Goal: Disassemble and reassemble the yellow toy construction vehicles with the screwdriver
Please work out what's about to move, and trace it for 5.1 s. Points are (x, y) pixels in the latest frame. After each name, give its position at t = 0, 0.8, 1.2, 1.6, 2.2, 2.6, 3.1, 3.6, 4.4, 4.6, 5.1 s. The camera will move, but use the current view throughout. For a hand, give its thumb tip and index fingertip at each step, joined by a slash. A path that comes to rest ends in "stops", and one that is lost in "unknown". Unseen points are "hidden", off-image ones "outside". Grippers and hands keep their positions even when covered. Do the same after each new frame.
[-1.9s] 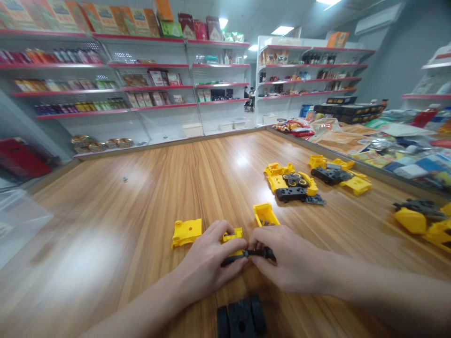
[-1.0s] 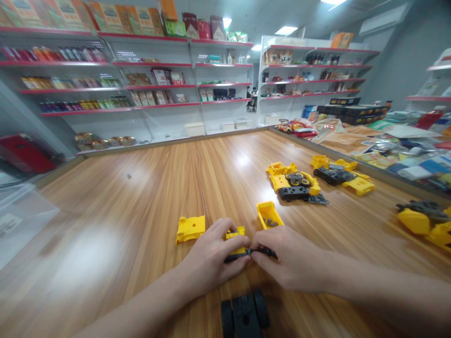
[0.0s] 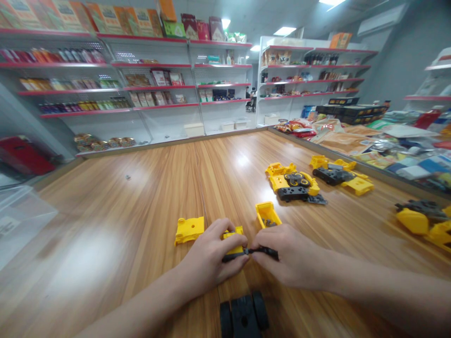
yellow toy truck cab with gray roof: (234, 242) (234, 242) (234, 243) (234, 242) (232, 241) (231, 242) (233, 244) (234, 245) (233, 248) stops
black screwdriver: (264, 251) (264, 249) (264, 249) (265, 249) (263, 238) (260, 240) (261, 245) (264, 248) (262, 253) (262, 257) (265, 258)
left hand: (244, 255)/(247, 249) (244, 257)/(249, 249) (242, 256)/(248, 248) (242, 257)/(248, 249) (239, 250)/(243, 245) (239, 251)/(244, 246) (241, 254)/(246, 247) (241, 257)/(247, 250) (241, 265)/(248, 255) (241, 264)/(247, 255) (244, 267)/(251, 253)
right hand: (258, 255)/(258, 261) (259, 255)/(256, 255) (259, 253)/(259, 259) (257, 250)/(264, 261) (260, 240)/(256, 237) (261, 249)/(255, 244) (256, 248)/(257, 252) (256, 251)/(257, 257) (258, 258)/(252, 263) (257, 262)/(260, 272) (259, 266)/(264, 278)

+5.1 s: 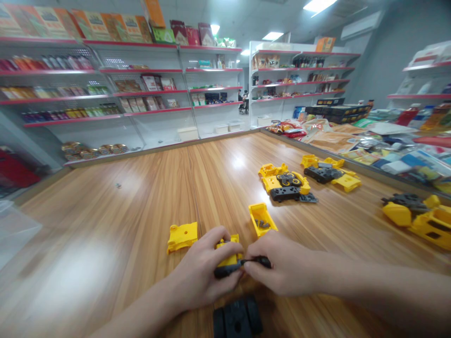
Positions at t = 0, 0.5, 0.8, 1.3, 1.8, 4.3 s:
yellow toy truck cab with gray roof: (228, 255) (227, 242) (227, 248) (227, 252) (227, 253) (228, 243)
black screwdriver: (258, 260) (259, 242) (260, 243) (260, 252) (260, 250) hidden
left hand: (237, 271)/(244, 256) (228, 257)/(226, 224) (233, 261)/(239, 238) (233, 267)/(243, 252) (233, 268)/(243, 255) (225, 243)/(229, 227)
right hand: (252, 268)/(258, 281) (252, 245)/(254, 254) (251, 245)/(260, 257) (251, 254)/(260, 265) (249, 256)/(264, 268) unknown

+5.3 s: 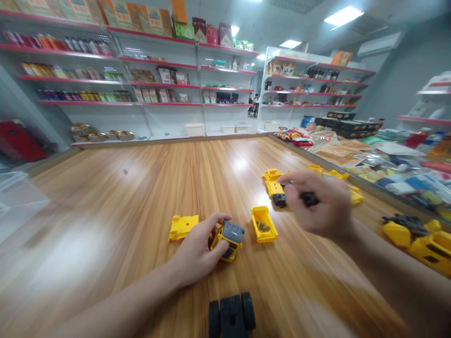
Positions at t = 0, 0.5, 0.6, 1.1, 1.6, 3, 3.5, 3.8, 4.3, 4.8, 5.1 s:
yellow toy truck cab with gray roof: (229, 239) (233, 243) (235, 243) (242, 231) (249, 228) (257, 270) (258, 270) (259, 270) (262, 264) stops
black screwdriver: hidden (256, 250) (258, 246) (266, 231) (274, 223) hidden hidden hidden hidden hidden hidden
black toy truck chassis with wheels: (232, 315) (232, 315) (232, 315) (240, 317) (241, 281) (238, 272) (237, 275) (238, 279) (240, 274) stops
left hand: (225, 240)/(231, 222) (230, 254)/(236, 224) (229, 254)/(234, 221) (247, 336)/(262, 305) (233, 303)/(247, 258) (232, 284)/(249, 256) (232, 288)/(250, 256) (240, 304)/(246, 263) (243, 297)/(244, 263) (244, 291)/(245, 259) (246, 292)/(247, 260)

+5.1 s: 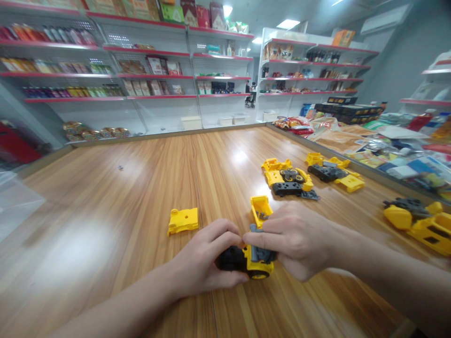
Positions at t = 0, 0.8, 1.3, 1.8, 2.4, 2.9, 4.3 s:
yellow toy truck cab with gray roof: (259, 253) (259, 242) (260, 243) (255, 243) (252, 242) (244, 227) (217, 190)
black screwdriver: hidden (267, 213) (265, 214) (265, 216) (264, 215) (264, 217) (258, 228)
black toy truck chassis with wheels: (238, 261) (241, 260) (240, 260) (236, 261) (235, 261) (230, 245) (211, 212)
yellow toy dump bed: (261, 210) (261, 210) (261, 210) (261, 210) (261, 210) (261, 210) (251, 224)
left hand: (246, 280)/(246, 249) (237, 276)/(252, 250) (237, 278)/(254, 234) (234, 275)/(254, 238) (231, 274)/(255, 233) (237, 254)/(242, 213) (203, 206)/(220, 213)
right hand: (276, 250)/(250, 244) (264, 216)/(268, 216) (263, 219)/(265, 219) (259, 218)/(263, 219) (258, 218)/(258, 215) (261, 219)/(258, 215) (258, 228)/(257, 230)

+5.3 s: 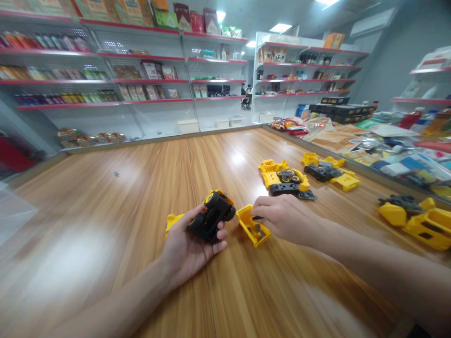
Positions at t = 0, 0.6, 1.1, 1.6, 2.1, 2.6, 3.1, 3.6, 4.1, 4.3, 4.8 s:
yellow toy truck cab with gray roof: (217, 194) (219, 196) (220, 197) (218, 204) (217, 202) (218, 201) (217, 201) (218, 202) (213, 201) (206, 199) (216, 217)
black screwdriver: (258, 218) (252, 233) (257, 226) (237, 234) (232, 246) (236, 240) (241, 225) (240, 224) (240, 223) (239, 223) (247, 221)
black toy truck chassis with wheels: (212, 218) (214, 219) (215, 221) (220, 231) (218, 227) (218, 227) (217, 226) (219, 227) (220, 226) (217, 225) (221, 247)
yellow toy dump bed: (253, 225) (249, 233) (256, 255) stops
left hand: (207, 211)/(221, 214) (208, 208)/(221, 213) (209, 210)/(225, 216) (218, 219)/(226, 217) (214, 217)/(224, 213) (213, 216)/(224, 215) (212, 214)/(228, 219) (214, 215)/(230, 222) (217, 218)/(219, 207) (217, 226)/(202, 200) (231, 258)/(196, 209)
right hand: (260, 217)/(250, 218) (252, 235)/(250, 237) (253, 229)/(251, 229) (236, 232)/(236, 231) (233, 241)/(236, 241) (236, 247)/(235, 240) (238, 229)/(236, 227) (235, 227)/(237, 227) (233, 226)/(235, 225) (240, 226)/(228, 223) (240, 224)/(235, 219)

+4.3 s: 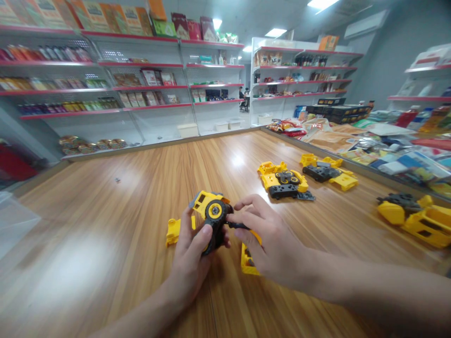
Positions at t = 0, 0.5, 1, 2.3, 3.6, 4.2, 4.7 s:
yellow toy truck cab with gray roof: (206, 203) (215, 220) (212, 226) (208, 202) (211, 214) (210, 218) (210, 212)
black screwdriver: (238, 225) (246, 223) hidden (231, 231) (241, 224) (246, 221) (246, 218)
black toy truck chassis with wheels: (216, 228) (221, 250) (219, 254) (213, 229) (219, 244) (222, 239) (224, 234)
left hand: (217, 229)/(201, 204) (231, 261)/(195, 213) (225, 261)/(191, 221) (210, 228)/(204, 218) (193, 238)/(203, 225) (187, 222)/(207, 206) (198, 217)/(218, 203)
right hand: (239, 229)/(227, 226) (240, 227)/(234, 222) (238, 231)/(232, 229) (234, 229)/(238, 233) (236, 229)/(234, 227) (242, 226)/(235, 221) (248, 224)/(234, 216)

